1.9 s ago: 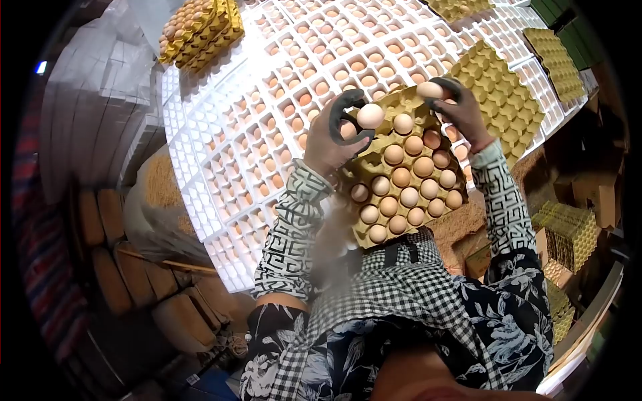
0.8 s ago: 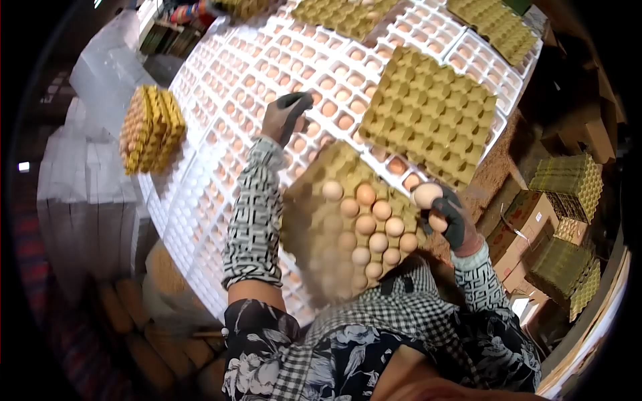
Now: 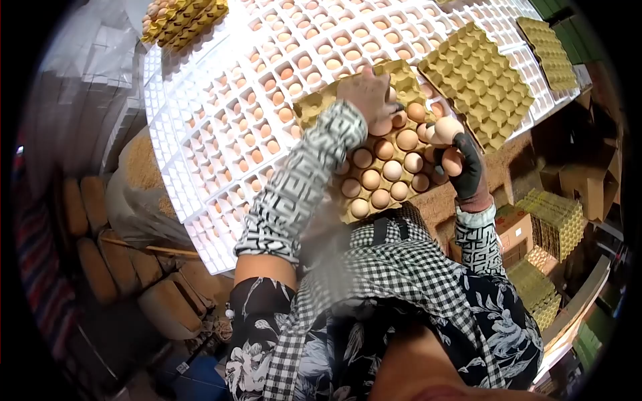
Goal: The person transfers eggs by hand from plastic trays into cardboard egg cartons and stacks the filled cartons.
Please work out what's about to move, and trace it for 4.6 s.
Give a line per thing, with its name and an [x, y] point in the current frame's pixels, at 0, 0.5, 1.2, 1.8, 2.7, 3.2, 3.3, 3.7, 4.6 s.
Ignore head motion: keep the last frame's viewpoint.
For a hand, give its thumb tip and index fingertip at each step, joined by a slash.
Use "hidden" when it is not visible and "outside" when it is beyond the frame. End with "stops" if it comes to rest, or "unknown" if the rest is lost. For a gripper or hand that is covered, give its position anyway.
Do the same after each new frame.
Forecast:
handful of eggs: [449, 142] [450, 159] [237, 253] [206, 265] hidden hidden hidden hidden hidden
handful of eggs: [383, 112] [358, 116] [209, 243] [207, 273] hidden hidden hidden hidden hidden
handful of eggs: hidden hidden hidden hidden hidden [353, 158] [379, 151] [314, 137] [228, 236]
handful of eggs: hidden hidden hidden hidden [365, 162] [443, 111] [421, 114] [408, 130] [333, 186]
left hand: [396, 110]/[383, 81] [374, 123]/[368, 103] [204, 255]/[192, 247] [188, 274]/[185, 271] [327, 192]/[317, 170] [374, 165]/[362, 148] [393, 156]/[377, 143] [313, 140]/[318, 114] [243, 247]/[231, 236]
right hand: [456, 141]/[442, 132] [455, 164]/[443, 151] [236, 261]/[233, 240] [212, 273]/[206, 271] [361, 173]/[357, 151] [442, 113]/[433, 97] [415, 112]/[413, 102] [405, 131]/[400, 119] [338, 200]/[321, 175]

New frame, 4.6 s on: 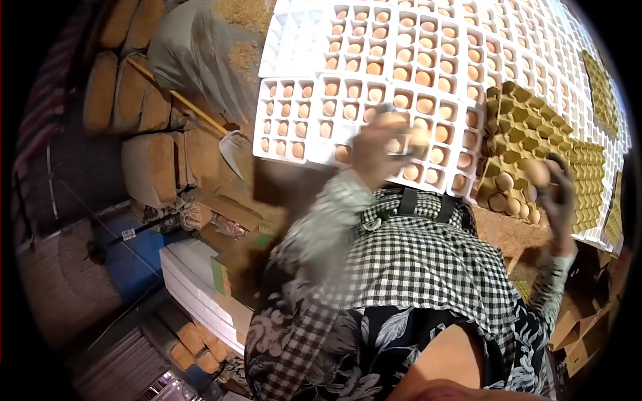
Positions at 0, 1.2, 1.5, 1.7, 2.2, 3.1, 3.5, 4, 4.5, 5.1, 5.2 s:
handful of eggs: hidden hidden hidden [540, 194] [555, 202] [569, 189] [589, 197] [321, 20] [295, 24] hidden hidden
handful of eggs: hidden hidden [561, 176] [561, 176] [561, 176] [561, 167] [577, 151] [293, 35] [261, 32] hidden hidden
left hand: [415, 157]/[409, 134] [293, 39]/[298, 35] [379, 59]/[380, 44] [507, 178]/[519, 161] [517, 190]/[529, 177] [562, 174]/[560, 155] [573, 158]/[569, 139] [294, 37]/[283, 29] [256, 21]/[257, 18] [390, 50]/[388, 42] [473, 136]/[466, 133]
right hand: [531, 186]/[537, 161] [334, 65]/[334, 45] [543, 184]/[552, 182] [537, 191]/[546, 192] [555, 203]/[558, 206] [568, 190]/[568, 188] [582, 198]/[594, 191] [329, 30]/[319, 15] [290, 24]/[281, 15] [576, 133]/[577, 129] [568, 194]/[568, 191]

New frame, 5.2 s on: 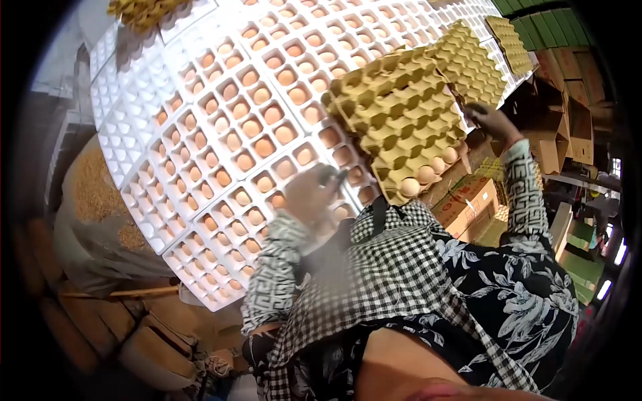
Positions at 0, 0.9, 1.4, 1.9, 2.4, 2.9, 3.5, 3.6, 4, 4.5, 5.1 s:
yellow cardboard egg tray: [401, 120] [240, 175] [249, 177] [249, 177] [249, 177] [249, 177] [249, 177] [249, 177] [275, 158] [354, 81] [451, 58]
handful of eggs: [454, 152] [454, 152] [344, 148] [320, 170] [272, 203] [100, 180] [109, 155] [109, 155] hidden hidden hidden
handful of eggs: [415, 182] [415, 182] [261, 209] [229, 244] [165, 241] hidden hidden hidden hidden hidden hidden
left hand: [331, 165]/[325, 162] [228, 240]/[217, 232] [285, 221]/[268, 198] [242, 249]/[230, 232] [170, 236]/[159, 235] [158, 229]/[144, 223] [174, 221]/[156, 216] [175, 220]/[158, 216] [241, 186]/[213, 175] [349, 129]/[334, 110] [444, 91]/[427, 76]
right hand: [452, 101]/[450, 96] [319, 192]/[313, 163] [344, 174]/[332, 150] [315, 195]/[294, 172] [273, 220]/[258, 204] [114, 166]/[123, 150] [137, 122]/[129, 102] [154, 119]/[151, 102] [334, 193]/[321, 164] [450, 110]/[465, 77] [472, 89]/[475, 82]

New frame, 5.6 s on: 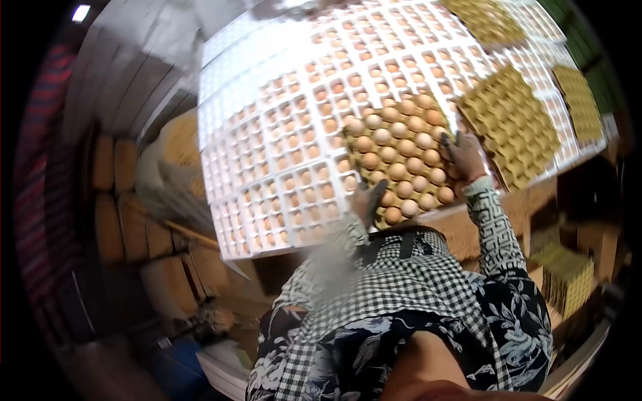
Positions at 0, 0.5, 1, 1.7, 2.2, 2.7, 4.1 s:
yellow cardboard egg tray: [403, 160] [332, 173] [263, 193] [267, 196] stops
handful of eggs: [355, 127] [355, 127] [355, 127] [271, 171] [268, 167] [274, 156] [274, 168]
handful of eggs: hidden hidden [255, 151] [260, 151] [234, 149] [233, 139] hidden
left hand: [378, 184]/[375, 183] [278, 197]/[279, 182] [222, 198]/[220, 193] [216, 160]/[217, 154] [208, 165]/[216, 154] [213, 154]/[215, 146] [214, 161]/[213, 147]
right hand: [444, 140]/[456, 139] [351, 168]/[360, 156] [266, 161]/[277, 149] [259, 156]/[264, 147] [240, 153]/[241, 149] [238, 140]/[241, 134] [233, 164]/[230, 152]

